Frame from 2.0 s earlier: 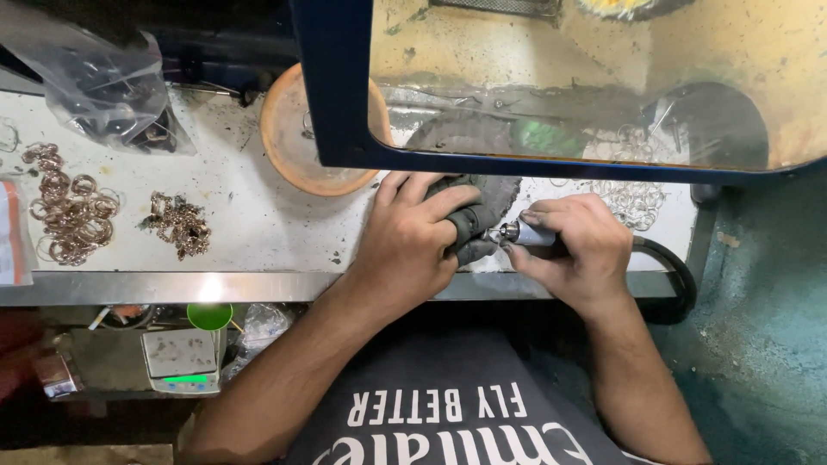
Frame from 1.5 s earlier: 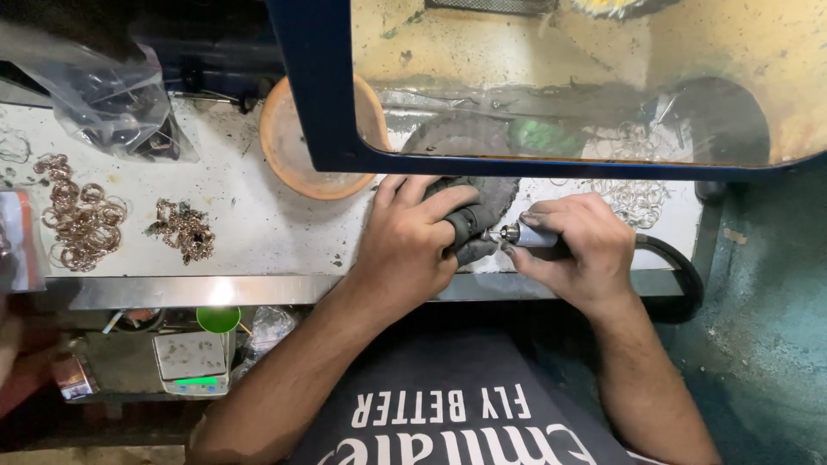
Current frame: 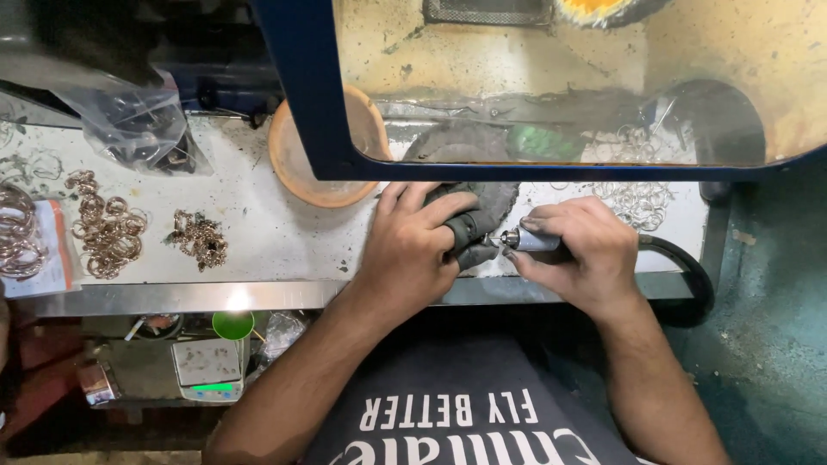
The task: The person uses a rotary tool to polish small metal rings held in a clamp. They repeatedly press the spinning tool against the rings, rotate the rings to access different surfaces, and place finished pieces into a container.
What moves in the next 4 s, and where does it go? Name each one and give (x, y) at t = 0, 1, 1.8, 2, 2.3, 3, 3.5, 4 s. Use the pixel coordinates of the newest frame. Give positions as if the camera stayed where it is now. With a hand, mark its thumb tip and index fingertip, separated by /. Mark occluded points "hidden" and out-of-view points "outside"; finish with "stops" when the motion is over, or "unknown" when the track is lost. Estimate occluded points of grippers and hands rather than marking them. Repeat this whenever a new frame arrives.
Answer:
grey rotary tool handpiece: (538, 240) (596, 240) (593, 240) (599, 243) (683, 247) (587, 187) (602, 179) (498, 216)
left hand: (445, 245)/(464, 238) (480, 262)/(461, 240) (437, 272)/(416, 246) (465, 289)/(444, 262) (441, 289)/(443, 286) (486, 299)/(470, 272) (479, 298)/(467, 265) (449, 280)/(446, 274)
right hand: (508, 247)/(528, 226) (560, 234)/(601, 226) (570, 233)/(605, 225) (580, 235)/(614, 229) (674, 239)/(706, 230) (568, 194)/(587, 153) (587, 185)/(604, 147) (481, 232)/(486, 196)

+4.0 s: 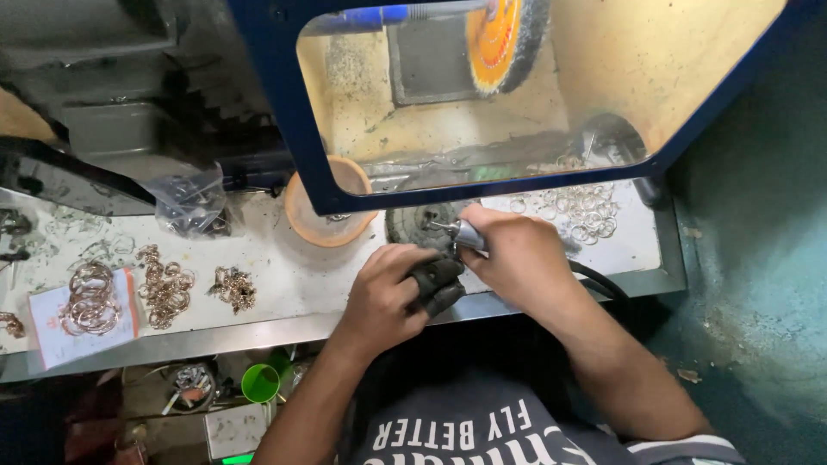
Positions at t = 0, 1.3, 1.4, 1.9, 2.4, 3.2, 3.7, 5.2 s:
grey rotary tool handpiece: (473, 238) (529, 218) (531, 213) (526, 222) (503, 253) stops
left hand: (436, 290)/(433, 285) (443, 260)/(440, 255) (457, 262)/(444, 250) (460, 261)/(444, 253) (448, 259)/(441, 256) (447, 264)/(440, 260) (449, 260)/(441, 260) (442, 263)/(441, 257)
right hand: (462, 253)/(461, 224) (516, 224)/(539, 203) (516, 217)/(544, 199) (509, 233)/(527, 207) (483, 263)/(495, 240) stops

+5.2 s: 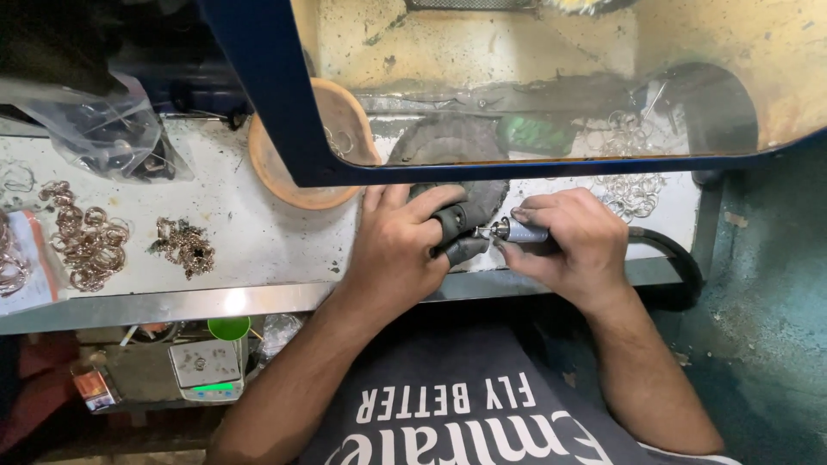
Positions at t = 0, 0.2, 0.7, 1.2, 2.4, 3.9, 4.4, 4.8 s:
grey rotary tool handpiece: (527, 231) (527, 230) (527, 231) (529, 230) (527, 231) (591, 247) (559, 300) (554, 311)
left hand: (451, 236)/(452, 230) (440, 237)/(450, 232) (442, 237)/(452, 230) (445, 238)/(454, 229) (441, 239)/(454, 231) (428, 308)/(396, 248) (498, 343)/(510, 319) (470, 368)/(492, 320)
right hand: (496, 239)/(518, 217) (499, 238)/(518, 216) (500, 236)/(520, 214) (502, 236)/(520, 213) (500, 237)/(519, 215) (569, 243)/(602, 231) (515, 314)/(513, 278) (508, 320)/(509, 303)

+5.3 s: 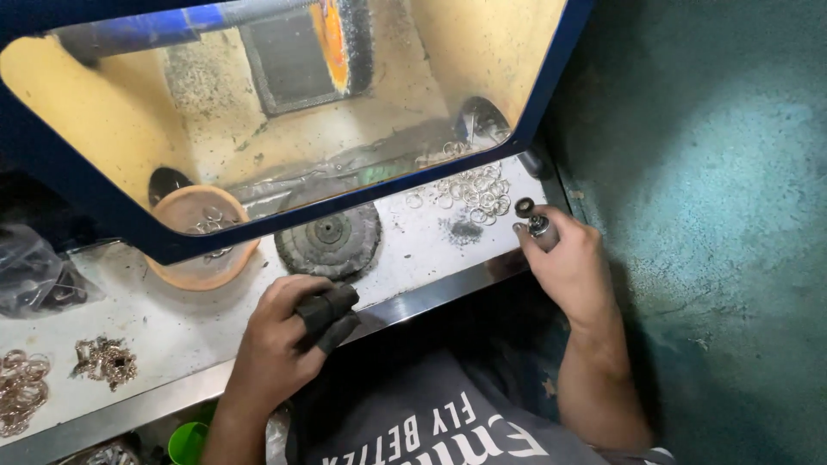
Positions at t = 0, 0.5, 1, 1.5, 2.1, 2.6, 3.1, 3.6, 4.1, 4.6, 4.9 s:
grey rotary tool handpiece: (543, 231) (498, 211) (467, 199) (476, 201) (479, 196) (355, 244) (381, 227) (393, 229) (394, 211) (399, 218) (411, 227)
left hand: (351, 324)/(340, 289) (345, 318)/(332, 286) (342, 314)/(324, 280) (340, 313)/(325, 301) (337, 320)/(324, 292) (336, 306)/(324, 289) (356, 274)/(340, 265) (339, 275)/(337, 267) (338, 278)/(328, 265) (356, 268)/(339, 260) (366, 271)/(341, 264)
right hand: (519, 233)/(528, 215) (484, 213)/(488, 199) (455, 206)/(461, 186) (461, 209)/(471, 192) (466, 211)/(475, 193) (353, 271)/(342, 229) (369, 264)/(379, 207) (374, 268)/(390, 206) (371, 252)/(404, 199) (371, 257)/(406, 194) (388, 236)/(414, 201)

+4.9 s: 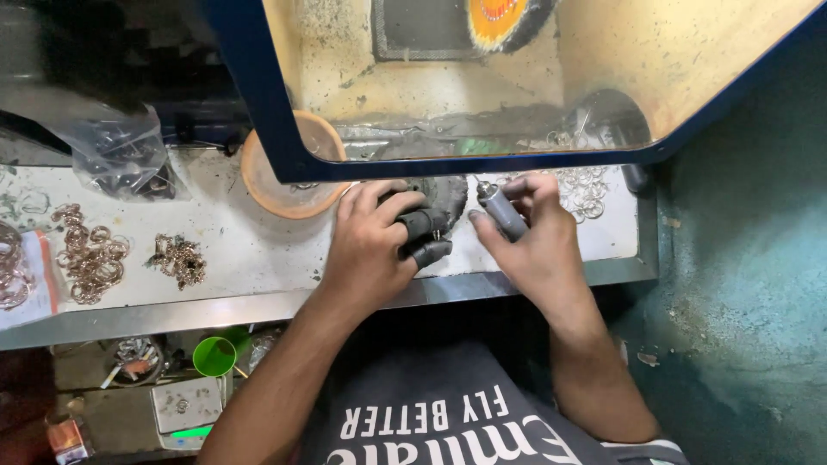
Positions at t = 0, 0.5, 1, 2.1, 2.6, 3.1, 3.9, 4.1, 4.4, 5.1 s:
grey rotary tool handpiece: (504, 213) (508, 190) (521, 212) (485, 235) stops
left hand: (443, 244)/(421, 231) (441, 242)/(421, 234) (436, 241)/(421, 236) (408, 248)/(414, 240) (407, 248)/(417, 241) (409, 246)/(416, 238) stops
right hand: (477, 215)/(515, 187) (495, 193)/(521, 179) (496, 216)/(523, 191) (460, 242)/(479, 223) stops

